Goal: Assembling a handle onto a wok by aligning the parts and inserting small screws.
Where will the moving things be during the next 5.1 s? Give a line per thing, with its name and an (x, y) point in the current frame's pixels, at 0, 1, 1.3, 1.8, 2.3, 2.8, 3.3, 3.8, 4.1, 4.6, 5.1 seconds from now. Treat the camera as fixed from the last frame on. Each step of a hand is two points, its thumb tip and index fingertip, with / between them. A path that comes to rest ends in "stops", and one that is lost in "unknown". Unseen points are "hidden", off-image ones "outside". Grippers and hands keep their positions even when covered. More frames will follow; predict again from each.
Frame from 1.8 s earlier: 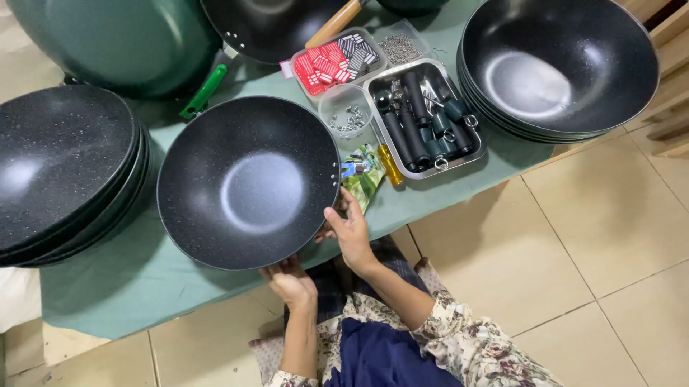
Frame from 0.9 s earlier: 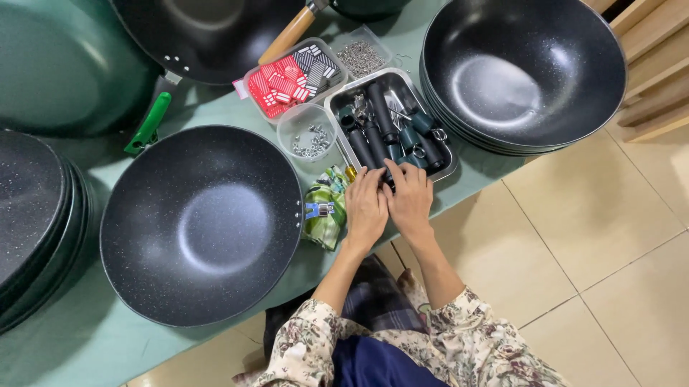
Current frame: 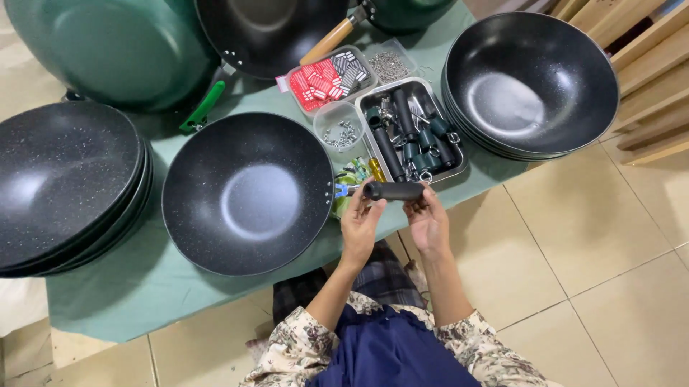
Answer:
black tubular handle grip: (394, 190) (380, 194) (371, 206) (393, 204) (419, 209) (413, 201) (404, 194) (394, 192) stops
left hand: (383, 200)/(372, 177) (347, 212)/(351, 207) (348, 215)/(360, 214) (365, 216)/(357, 200) (357, 196)/(358, 196) (349, 188)/(358, 195) (350, 189)/(357, 198) (350, 190)/(358, 197) (350, 189)/(357, 198) (339, 191)/(351, 200) (340, 192)/(349, 185)
right hand: (427, 192)/(421, 183) (401, 192)/(413, 166) (374, 214)/(391, 184) (426, 199)/(425, 187) (442, 204)/(435, 192) (449, 204)/(451, 190) (438, 197)/(444, 182) (426, 195)/(431, 180) (422, 195)/(430, 181) (421, 196)/(427, 186) (416, 195)/(423, 181)

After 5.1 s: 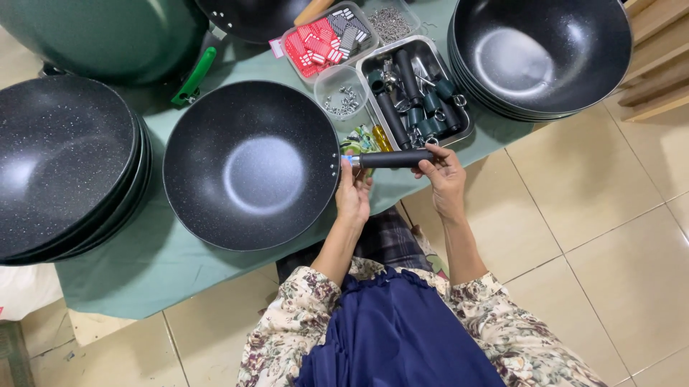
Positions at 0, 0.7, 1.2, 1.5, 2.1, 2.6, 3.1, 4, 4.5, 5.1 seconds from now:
black tubular handle grip: (397, 159) (396, 148) stops
dark green end cap with ring bolt: hidden hidden hidden hidden hidden (451, 146) (461, 169) (460, 148) (450, 166) (449, 162)
left hand: (343, 161)/(351, 153) (344, 152)/(350, 145) (344, 154)/(358, 153) (380, 175)/(382, 165) (424, 185)/(421, 145) (425, 175)/(426, 141) (430, 170)/(430, 134) (415, 161)/(434, 152) (451, 173)/(448, 143) (432, 166)/(434, 152)
right hand: (423, 161)/(429, 146) (423, 145)/(428, 129) (416, 151)/(427, 131) (436, 155)/(448, 133) (431, 142)/(439, 142) (443, 140)/(444, 140) (469, 158)/(465, 159) (470, 159)/(471, 153) (462, 161)/(457, 156) (461, 160)/(457, 145)

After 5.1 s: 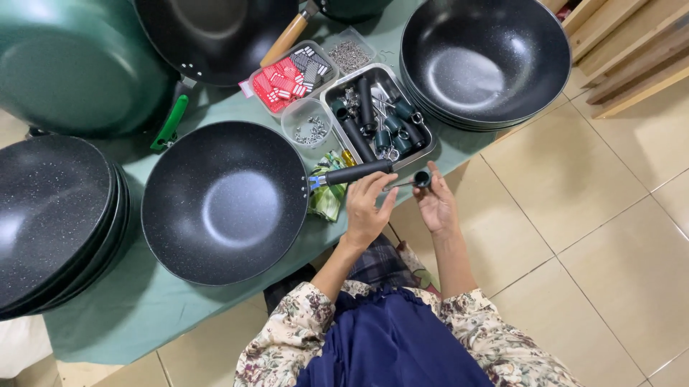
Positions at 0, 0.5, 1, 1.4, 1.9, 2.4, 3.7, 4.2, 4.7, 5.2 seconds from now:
dark green end cap with ring bolt: (423, 180) (455, 167) (441, 164) (415, 158) (402, 160) (406, 163) (398, 160) stops
left hand: (396, 187)/(396, 175) (365, 177)/(361, 165) (386, 177)/(383, 154) (382, 174)/(377, 154) (381, 172)/(376, 153) (379, 174)/(375, 155) (361, 182)/(353, 160) (360, 179)/(352, 160) (387, 195)/(380, 182) (319, 170)/(341, 159)
right hand: (434, 177)/(429, 162) (465, 167)/(473, 153) (448, 161)/(462, 144) (420, 156)/(435, 136) (414, 156)/(422, 135) (427, 155)/(429, 141) (422, 151)/(417, 146) (413, 151)/(414, 141) stops

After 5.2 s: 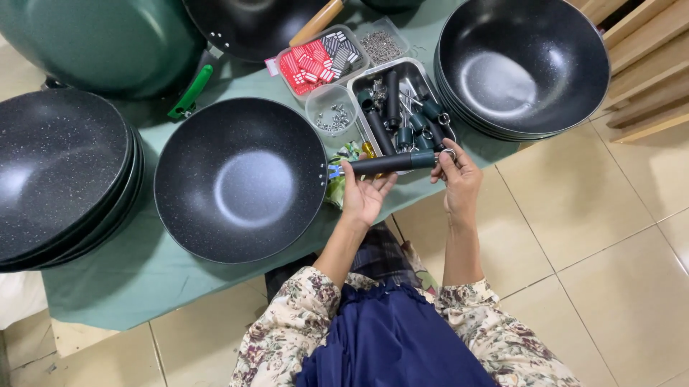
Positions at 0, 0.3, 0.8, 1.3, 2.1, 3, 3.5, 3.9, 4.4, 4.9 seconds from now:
left hand: (341, 161)/(364, 152) (339, 162)/(363, 153) (340, 162)/(363, 154) (337, 162)/(361, 154) (372, 156)/(383, 151) (387, 154)/(391, 147) stops
right hand: (443, 153)/(445, 141) (449, 155)/(449, 139) (445, 153)/(448, 142) (440, 158)/(435, 145) (437, 153)/(434, 145) (438, 163)/(436, 146) (435, 158)/(432, 143) (435, 158)/(432, 143) (433, 158)/(434, 138) (437, 155)/(432, 157)

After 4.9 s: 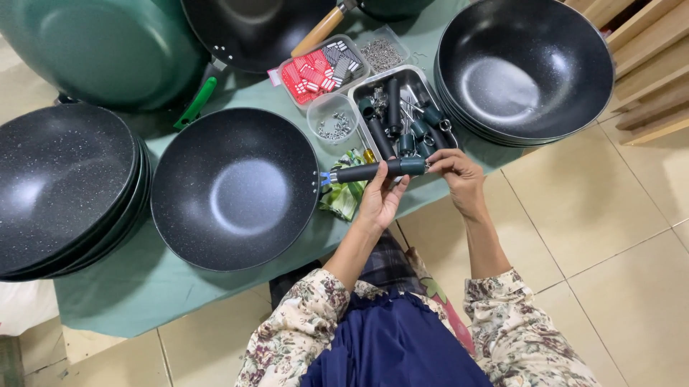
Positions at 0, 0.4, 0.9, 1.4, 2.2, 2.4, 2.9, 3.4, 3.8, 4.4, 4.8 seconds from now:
right hand: (435, 164)/(430, 166) (432, 158)/(429, 150) (427, 166)/(429, 138) (433, 144)/(427, 145) (432, 165)/(431, 149) (428, 161)/(431, 147) (433, 146)/(429, 142) (433, 157)/(431, 149) (432, 165)/(430, 150) (434, 150)/(429, 147) (432, 160)/(430, 150)

